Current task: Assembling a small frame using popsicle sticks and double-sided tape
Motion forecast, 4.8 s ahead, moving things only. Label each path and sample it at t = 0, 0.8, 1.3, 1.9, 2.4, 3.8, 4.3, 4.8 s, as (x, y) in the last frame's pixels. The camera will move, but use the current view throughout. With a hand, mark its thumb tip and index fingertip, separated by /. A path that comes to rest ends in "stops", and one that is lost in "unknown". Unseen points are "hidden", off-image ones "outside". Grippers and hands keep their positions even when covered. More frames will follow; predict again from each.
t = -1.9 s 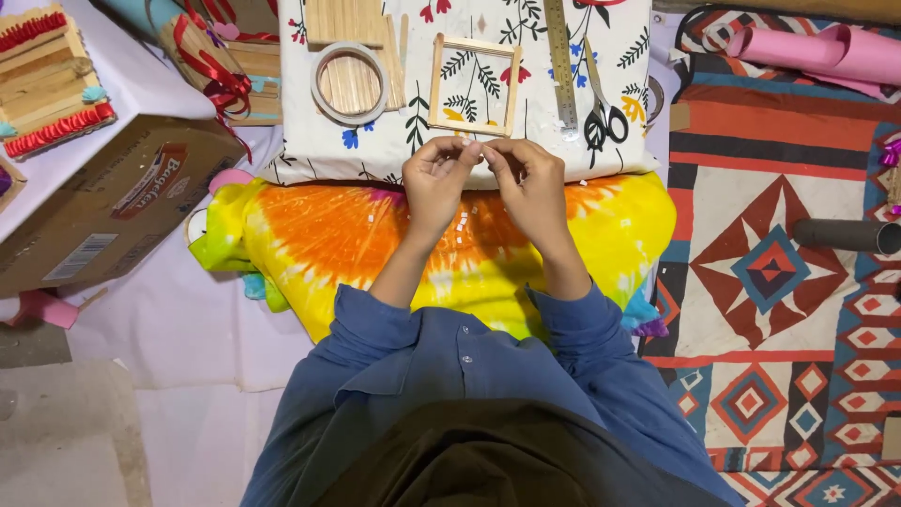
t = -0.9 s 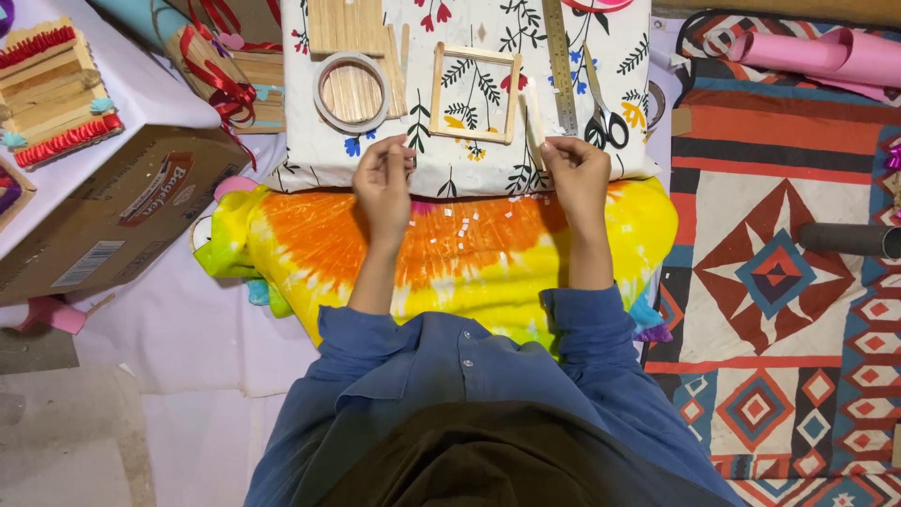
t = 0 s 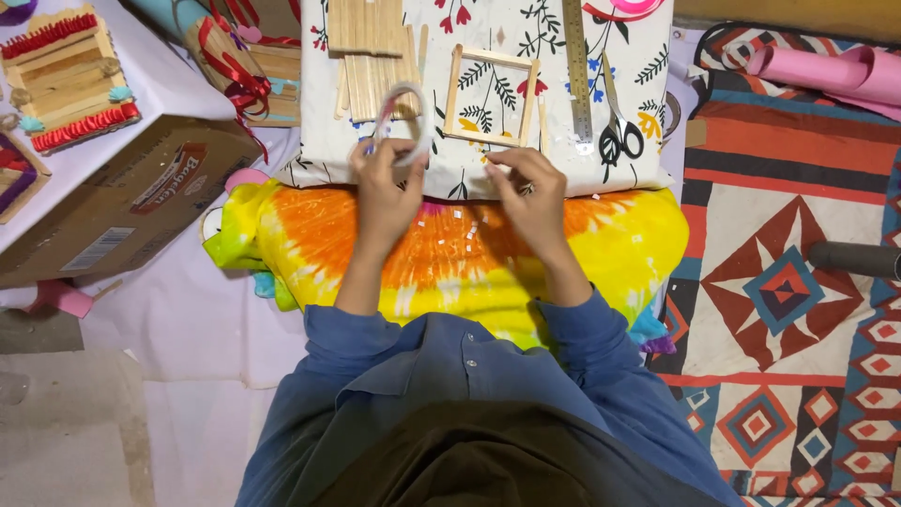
roll of double-sided tape: (400, 127) (466, 156) (470, 163) (480, 164) (483, 167) (406, 137) (364, 97) (365, 97)
black-handled scissors: (617, 121) (617, 121) (612, 127) (563, 197) (557, 192) (570, 177) (557, 187) (546, 200)
left hand: (425, 158)/(414, 153) (474, 182)/(473, 159) (471, 181)/(466, 154) (480, 184)/(478, 157) (486, 198)/(482, 159) (436, 162)/(424, 132) (405, 134)/(403, 114) (474, 171)/(478, 170)
right hand: (488, 167)/(486, 157) (485, 170)/(494, 142) (615, 159)/(627, 155) (589, 230)/(595, 200) (585, 214)/(590, 197) (589, 198)/(600, 187) (581, 210)/(584, 189) (563, 222)/(577, 204)

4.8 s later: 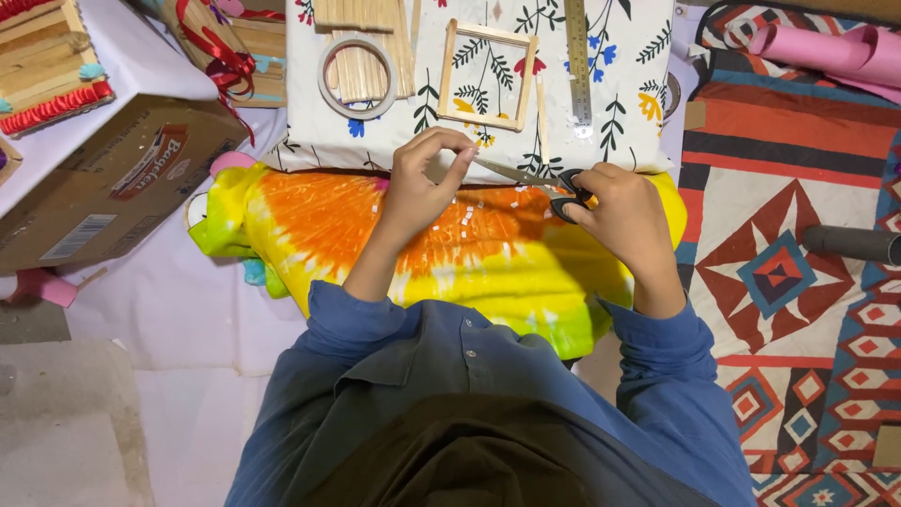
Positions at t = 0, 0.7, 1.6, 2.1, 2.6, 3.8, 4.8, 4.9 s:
wooden popsicle stick: (542, 121) (542, 121) (542, 121) (542, 121) (547, 107) (456, 156) (443, 169) (442, 165)
black-handled scissors: (546, 183) (621, 112) stops
left hand: (473, 153)/(477, 151) (491, 170)/(503, 163) (494, 183)/(489, 143) (496, 185)/(505, 170) (499, 180)/(511, 168) (488, 158)/(487, 145) (483, 159)/(477, 149) (481, 156)/(477, 148)
right hand: (563, 206)/(578, 188) (622, 136)/(628, 131) (552, 150)/(553, 146) (547, 155)/(578, 138) (550, 146)/(576, 125) (503, 162)/(507, 160) (495, 163)/(500, 161) (495, 164)/(499, 164)

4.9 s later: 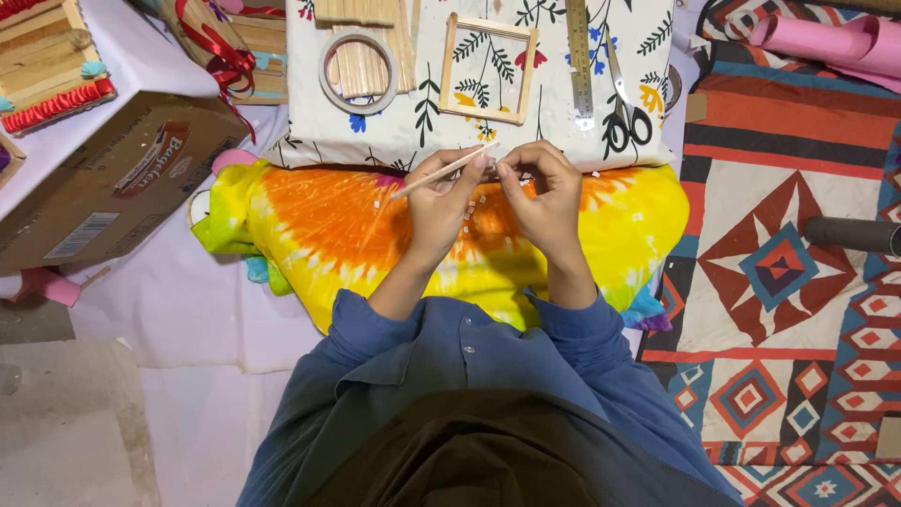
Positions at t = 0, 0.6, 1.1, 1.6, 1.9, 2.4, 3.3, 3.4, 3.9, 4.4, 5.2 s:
wooden popsicle stick: (445, 170) (443, 172) (447, 171) (443, 167) (462, 150) (470, 144) (480, 147) (481, 143) (466, 155) (455, 148) (454, 127)
left hand: (484, 157)/(480, 149) (485, 165)/(484, 164) (493, 160)/(486, 162) (491, 161)/(480, 159) (489, 151)/(492, 150) (431, 120)/(440, 125) (454, 120)/(449, 109) (468, 129)/(458, 117) (494, 162)/(490, 154) (483, 148)/(482, 149) (489, 145)/(487, 148)
right hand: (498, 165)/(502, 165) (506, 158)/(510, 160) (506, 156)/(510, 158) (510, 149)/(535, 138) (512, 148)/(511, 152) (512, 163)/(511, 168) (511, 171)/(508, 173) (521, 162)/(515, 171) (517, 150)/(509, 143) (508, 145)/(500, 142) (513, 145)/(509, 145)

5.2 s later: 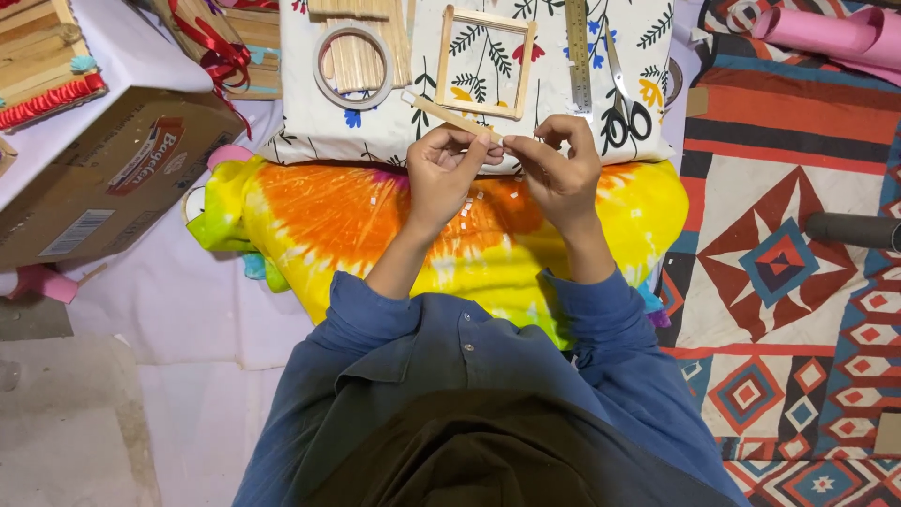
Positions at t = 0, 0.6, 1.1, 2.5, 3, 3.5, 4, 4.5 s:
wooden popsicle stick: (452, 118) (455, 115) (456, 115) (458, 117) (466, 119) (469, 110) (453, 103) (506, 133)
left hand: (487, 137)/(485, 141) (489, 136)/(487, 141) (489, 136)/(488, 142) (490, 136)/(490, 142) (499, 139)/(499, 145) (500, 134)/(501, 140) (473, 126)/(471, 135) (489, 172)/(488, 174)
right hand: (512, 137)/(507, 137) (521, 138)/(506, 138) (523, 139)/(507, 139) (521, 141)/(512, 146) (519, 137)/(519, 142) (528, 130)/(517, 143) (573, 116)/(558, 123) (555, 102)/(551, 81)

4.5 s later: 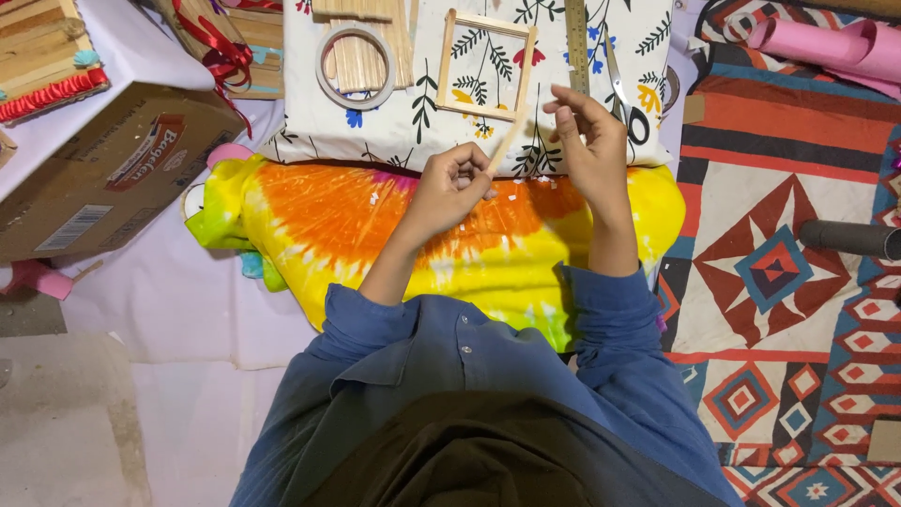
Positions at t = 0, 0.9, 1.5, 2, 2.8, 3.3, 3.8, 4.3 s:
wooden popsicle stick: (507, 139) (465, 76) (461, 75) (456, 82) (458, 84) (462, 87) stops
left hand: (490, 178)/(488, 179) (501, 118)/(500, 119) (492, 114)/(492, 116) (491, 113)/(491, 117) (493, 114)/(493, 118) (495, 116)/(494, 119) (503, 120)/(502, 123) (504, 121)/(504, 123)
right hand: (556, 110)/(552, 90) (508, 113)/(510, 96) (515, 119)/(510, 109) (514, 114)/(503, 114) (515, 117)/(505, 116) (514, 119)/(515, 115) (518, 116)/(519, 123) (523, 123)/(518, 127)

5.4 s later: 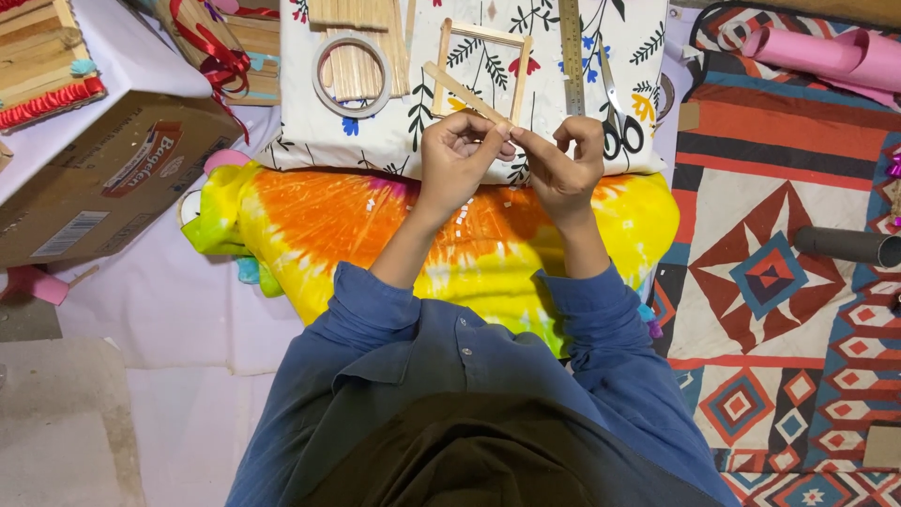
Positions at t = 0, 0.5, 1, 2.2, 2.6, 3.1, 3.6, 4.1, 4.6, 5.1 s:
wooden popsicle stick: (466, 96) (462, 92) (461, 99) (456, 106) (458, 107) (468, 110) (474, 111) (455, 101) (502, 118) (515, 115)
left hand: (501, 128)/(502, 132) (497, 122)/(498, 129) (499, 129)/(499, 132) (492, 131)/(492, 138) (494, 134)/(494, 138) (504, 137)/(504, 142) (508, 139)/(509, 145) (488, 128)/(488, 137) (503, 165)/(503, 160) (503, 155)/(508, 154)
right hand: (520, 130)/(513, 127) (517, 132)/(514, 122) (511, 131)/(510, 130) (514, 136)/(505, 136) (513, 136)/(505, 137) (517, 134)/(517, 141) (518, 127)/(518, 140) (539, 129)/(536, 147) (567, 129)/(563, 121) (511, 145)/(511, 130)

